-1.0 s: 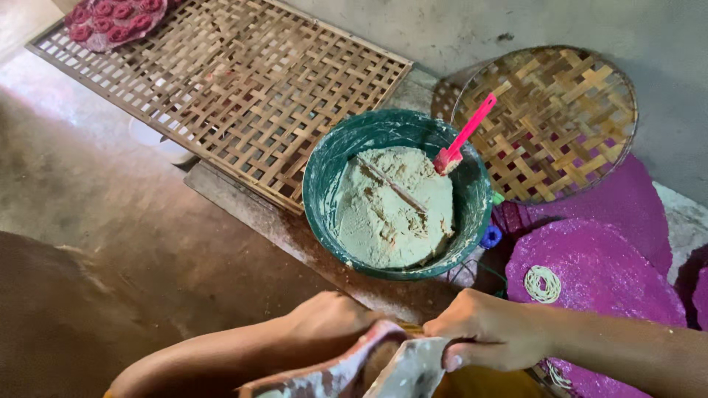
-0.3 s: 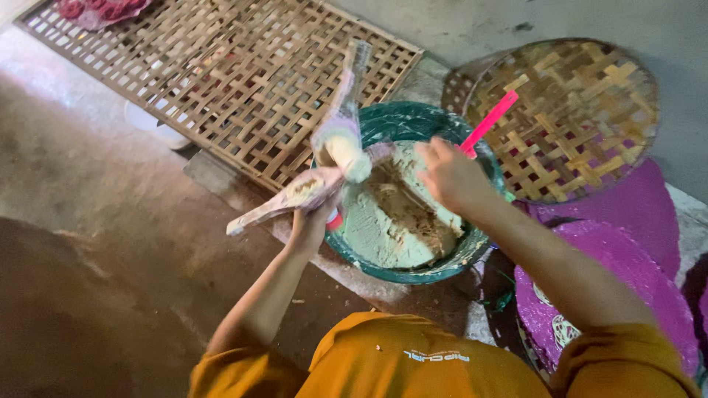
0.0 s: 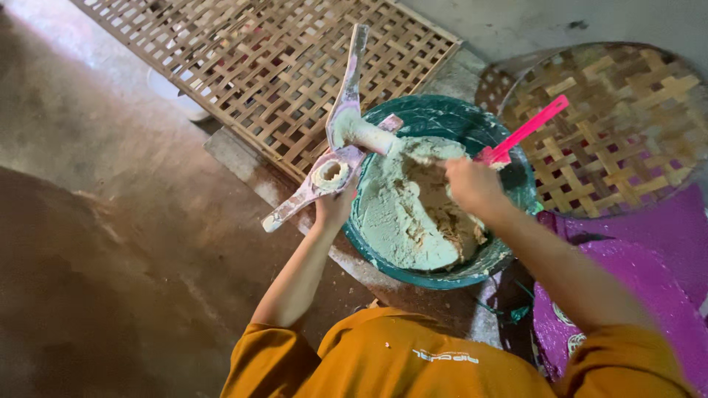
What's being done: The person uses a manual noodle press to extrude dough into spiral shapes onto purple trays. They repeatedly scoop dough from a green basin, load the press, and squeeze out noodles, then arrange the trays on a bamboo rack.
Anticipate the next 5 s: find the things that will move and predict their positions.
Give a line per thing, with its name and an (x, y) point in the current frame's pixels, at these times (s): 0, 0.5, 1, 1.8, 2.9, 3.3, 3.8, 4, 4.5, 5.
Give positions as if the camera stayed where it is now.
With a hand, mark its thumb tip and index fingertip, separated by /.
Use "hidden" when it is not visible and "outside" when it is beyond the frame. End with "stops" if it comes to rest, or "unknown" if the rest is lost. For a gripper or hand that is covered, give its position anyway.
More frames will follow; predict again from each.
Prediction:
manual noodle press: (338, 158) (338, 158) (334, 151) (393, 209) (383, 169) (400, 206) (389, 204) (382, 195) (385, 185) (372, 164)
wooden dough scoop stick: (442, 165) (406, 156) (390, 208) (439, 235) (448, 217) (438, 224) (433, 212) (434, 215) (450, 158) (409, 178)
left hand: (355, 175)/(343, 158) (358, 166)/(343, 153) (351, 159)/(336, 143) (409, 228)/(412, 189) (394, 174)/(369, 129) (416, 227)/(422, 175) (407, 219)/(406, 190) (407, 216)/(404, 173) (384, 173)/(375, 126) (381, 172)/(378, 134)
right hand: (454, 173)/(452, 171) (406, 165)/(409, 166) (414, 205)/(415, 197) (448, 239)/(438, 228) (467, 234)/(456, 214) (449, 235)/(450, 228) (452, 215)/(442, 193) (480, 225)/(474, 219) (520, 180)/(512, 176) (445, 197)/(445, 192)

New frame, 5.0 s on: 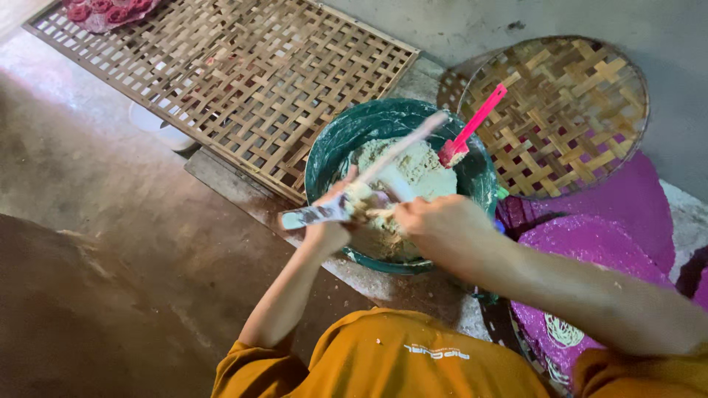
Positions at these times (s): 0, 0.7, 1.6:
manual noodle press: (353, 198) (334, 148) (327, 155)
wooden dough scoop stick: (384, 212) (393, 178) (375, 206)
left hand: (362, 205)/(356, 170) (353, 157)/(318, 105) (339, 213)/(343, 192)
right hand: (419, 224)/(418, 219) (402, 192)/(402, 171) (409, 198)/(418, 148)

